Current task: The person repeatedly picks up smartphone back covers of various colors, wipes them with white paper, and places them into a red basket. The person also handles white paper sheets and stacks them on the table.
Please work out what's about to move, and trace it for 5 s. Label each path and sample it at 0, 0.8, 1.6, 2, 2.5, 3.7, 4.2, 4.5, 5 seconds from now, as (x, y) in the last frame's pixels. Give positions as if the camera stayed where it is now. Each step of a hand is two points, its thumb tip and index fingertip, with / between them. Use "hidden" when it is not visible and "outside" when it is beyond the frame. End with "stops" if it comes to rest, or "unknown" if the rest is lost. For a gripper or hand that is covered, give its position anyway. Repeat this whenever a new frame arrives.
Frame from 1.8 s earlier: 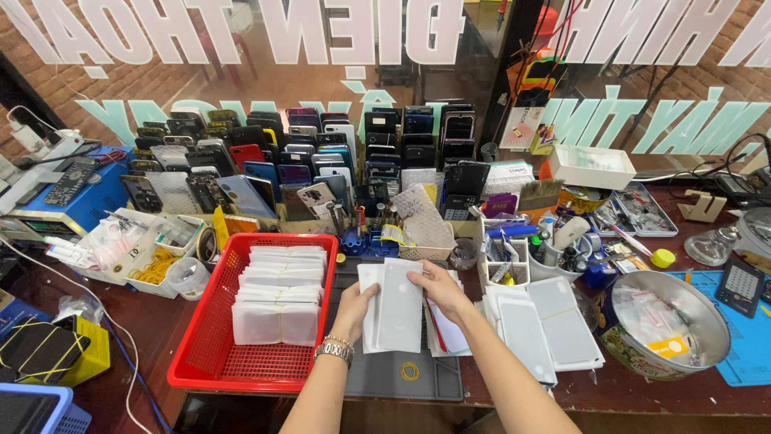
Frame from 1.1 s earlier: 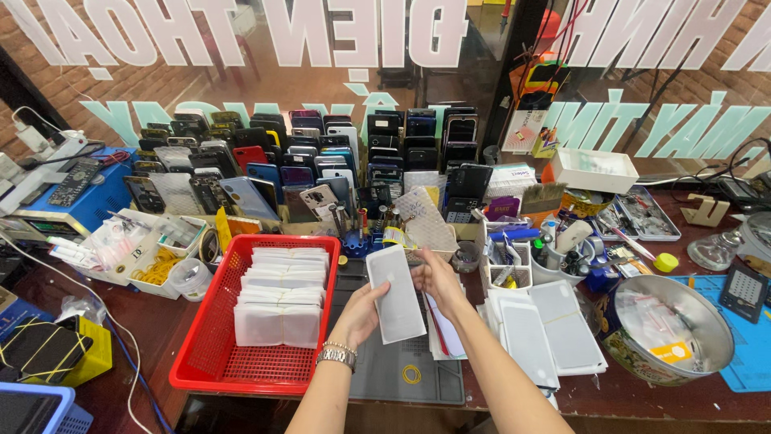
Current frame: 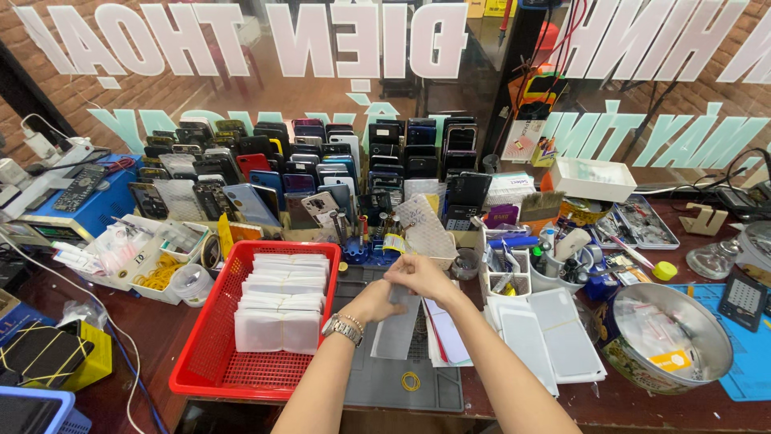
bundle of sleeved grey back covers: (396, 318) (388, 290) (283, 310) (262, 338) (277, 342) stops
purple phone back cover: (448, 335) (448, 335) (448, 335) (448, 335) (448, 335) (445, 327) (411, 323) (391, 322) (390, 348)
stack of teal and red back covers: (440, 341) (440, 341) (440, 341) (440, 341) (440, 341) (442, 322) (409, 319) (388, 317) (389, 339)
stack of white paper sleeves: hidden hidden hidden hidden hidden (437, 312) (409, 309) (383, 308) (387, 324)
left hand: (407, 313)/(399, 284) (387, 277)/(386, 268) (249, 317)/(240, 325) (254, 326)/(242, 349) (358, 280)/(355, 269) (430, 318)/(431, 316) (400, 310)/(398, 310) (385, 313)/(396, 313) (397, 338)/(400, 320)
right hand: (387, 277)/(392, 279) (403, 267)/(407, 269) (305, 302)/(301, 293) (282, 331)/(276, 323) (396, 275)/(399, 267) (447, 319)/(461, 303) (415, 314)/(429, 290) (398, 310)/(404, 289) (382, 315)/(388, 312)

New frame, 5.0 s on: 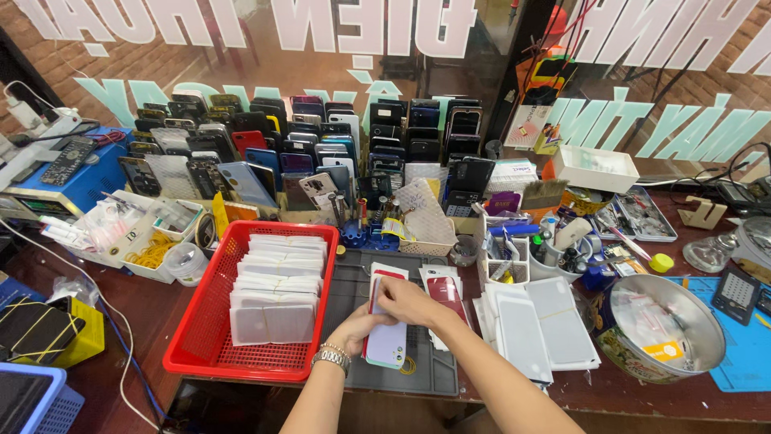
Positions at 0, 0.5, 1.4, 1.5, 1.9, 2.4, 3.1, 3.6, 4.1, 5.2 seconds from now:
purple phone back cover: (387, 332) (389, 330) (402, 303) (404, 302) (407, 305) (419, 293) (438, 287) (405, 303) (408, 308) (404, 303)
stack of teal and red back covers: (385, 322) (392, 322) (390, 302) (391, 301) (394, 303) (411, 295) (431, 290) (396, 307) stops
stack of white paper sleeves: (384, 307) (394, 312) (371, 290) (370, 290) (369, 289) (366, 296) (384, 307) (361, 303) (358, 305) (369, 301)
left hand: (394, 322)/(397, 304) (392, 328)/(400, 318) (382, 294)/(386, 285) (378, 291)/(386, 288) (378, 291)/(382, 289) (366, 297)/(358, 291) (363, 310)/(376, 305) (364, 320)/(363, 299) (362, 304)/(351, 316) (364, 303)/(345, 287)
right hand: (380, 299)/(386, 296) (423, 241)/(419, 248) (405, 302)/(400, 296) (405, 301)/(401, 297) (409, 304)/(406, 294) (419, 294)/(420, 285) (438, 287)/(437, 276) (405, 302)/(414, 285) (407, 306)/(417, 291) (404, 301)/(421, 291)

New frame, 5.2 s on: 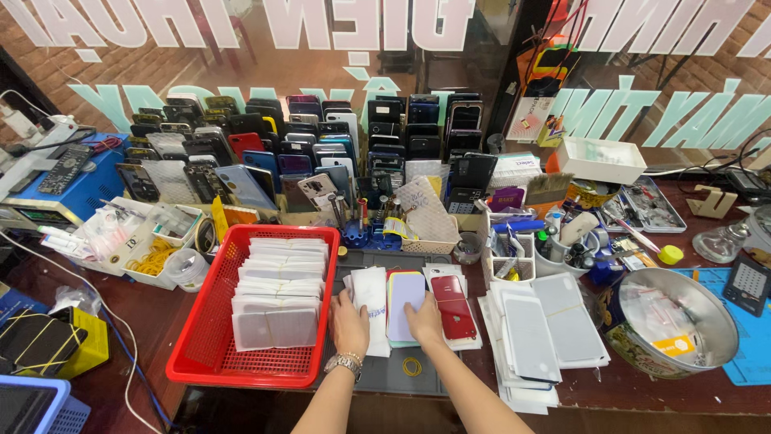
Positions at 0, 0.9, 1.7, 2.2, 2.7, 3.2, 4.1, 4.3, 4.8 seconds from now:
purple phone back cover: (406, 306) (408, 328) (402, 308) (415, 288) (429, 255) (423, 262) (402, 292) (392, 320) (395, 287)
stack of teal and red back covers: (402, 312) (410, 349) stops
white paper sleeve: hidden (398, 295) (367, 329) (371, 320) (377, 312) (383, 323) (396, 338) (393, 329) (396, 289)
left hand: (365, 308)/(345, 292) (375, 301)/(379, 297) (359, 306)/(360, 305) (368, 293)/(372, 291) (383, 297)/(383, 296) (385, 295)/(390, 296) (394, 293)/(402, 300) (386, 285)/(394, 289) (363, 283)/(362, 278)
right hand: (406, 305)/(423, 293) (408, 285)/(403, 297) (398, 326)/(422, 303) (429, 288)/(428, 286) (451, 250)/(453, 241) (439, 249)/(438, 238) (407, 276)/(408, 261) (396, 270)/(390, 270) (402, 286)/(403, 279)

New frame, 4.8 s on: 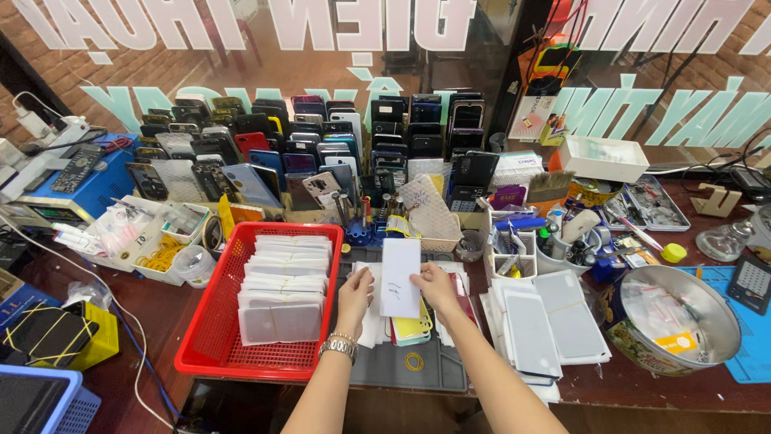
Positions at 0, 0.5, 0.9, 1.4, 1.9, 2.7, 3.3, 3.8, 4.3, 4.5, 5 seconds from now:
purple phone back cover: (400, 278) (437, 288) (447, 297) stops
yellow phone back cover: (411, 323) (411, 323) (411, 323) (395, 289) (403, 295) (397, 282) (413, 267) (395, 268) (427, 243) (417, 243) (420, 240)
white paper sleeve: (400, 278) (437, 289) (447, 298) stops
white paper sleeve: hidden (370, 298) (370, 298) (370, 298) (373, 304) (397, 284) (385, 308) (391, 306) (392, 319) stops
left hand: (369, 277)/(368, 272) (377, 302)/(366, 284) (384, 304)/(373, 287) (370, 314)/(348, 288) (362, 301)/(355, 293) (377, 289)/(384, 284) (374, 285)/(377, 284) (376, 285)/(381, 281) (395, 299)/(395, 297) stops
right hand: (407, 281)/(409, 274) (451, 286)/(458, 275) (458, 296)/(468, 273) (398, 315)/(413, 292) (407, 310)/(424, 282) (408, 282)/(405, 286) (423, 279)/(436, 246) (410, 289)/(407, 284) (449, 242)/(448, 235) (438, 239)/(436, 232) (439, 235)/(436, 226)

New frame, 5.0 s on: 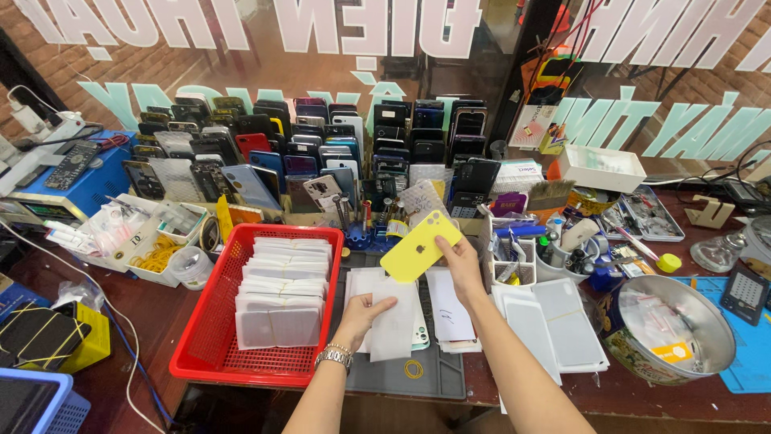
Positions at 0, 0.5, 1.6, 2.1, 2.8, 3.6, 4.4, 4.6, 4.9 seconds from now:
yellow phone back cover: (420, 247) (401, 251) (413, 308) (467, 302) (470, 319) stops
white phone back cover: (418, 323) (418, 323) (418, 323) (418, 323) (418, 323) (404, 308) (410, 307) (408, 300) (435, 271)
white paper sleeve: (392, 319) (392, 322) (407, 305) (464, 302) (475, 322) stops
left hand: (394, 301)/(396, 303) (399, 305)/(400, 304) (391, 277)/(396, 277) (400, 292)/(400, 289) (372, 323)/(343, 299) (367, 310)/(358, 306) (364, 296)/(368, 301) (366, 295)/(370, 298) (371, 294)/(370, 292)
right hand: (437, 241)/(434, 232) (423, 242)/(420, 234) (416, 301)/(417, 289) (466, 302)/(473, 284) (393, 323)/(418, 302) (415, 300)/(418, 297) (406, 325)/(427, 307) (413, 302)/(422, 295) (454, 260)/(451, 255)

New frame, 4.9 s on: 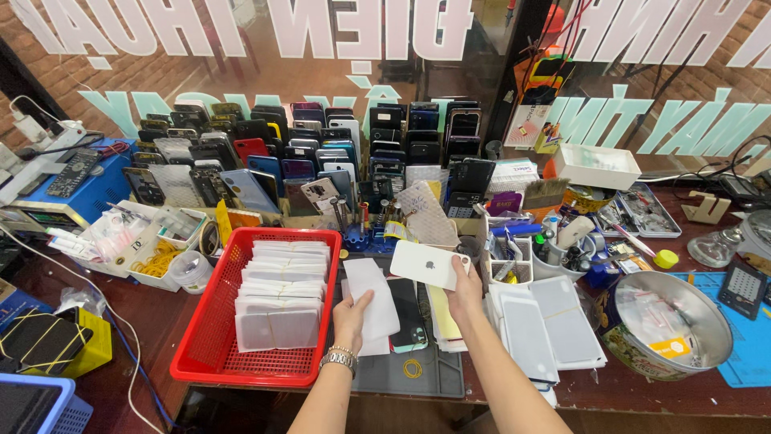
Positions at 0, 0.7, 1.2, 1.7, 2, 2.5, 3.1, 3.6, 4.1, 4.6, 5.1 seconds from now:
white phone back cover: (429, 265) (426, 336) (437, 334) (452, 249) (437, 251) (429, 264) (404, 313) (431, 287) (445, 301) stops
black phone back cover: (406, 313) (406, 313) (406, 313) (406, 313) (406, 313) (406, 313) (406, 313) (406, 313) (406, 313) (390, 306) (402, 302)
white paper sleeve: (371, 299) (377, 295) (387, 321) (386, 316) (393, 318) (395, 319) (401, 318) (431, 287) (445, 301) stops
left hand: (371, 293)/(370, 292) (365, 275)/(367, 270) (415, 311)/(413, 299) (396, 296)/(395, 295) (403, 299)/(400, 300) (399, 294)/(403, 300) (405, 284)/(411, 288) (401, 270)/(399, 265) (368, 297)/(366, 292) (374, 327)/(338, 296) (371, 317)/(341, 296)
right hand: (453, 259)/(450, 254) (421, 304)/(420, 305) (425, 304)/(424, 304) (478, 234)/(472, 232) (461, 234)/(455, 232) (448, 240)/(440, 240) (407, 270)/(401, 273) (441, 289)/(442, 280) (433, 297)/(440, 286) (392, 325)/(422, 309) (406, 305)/(412, 298)

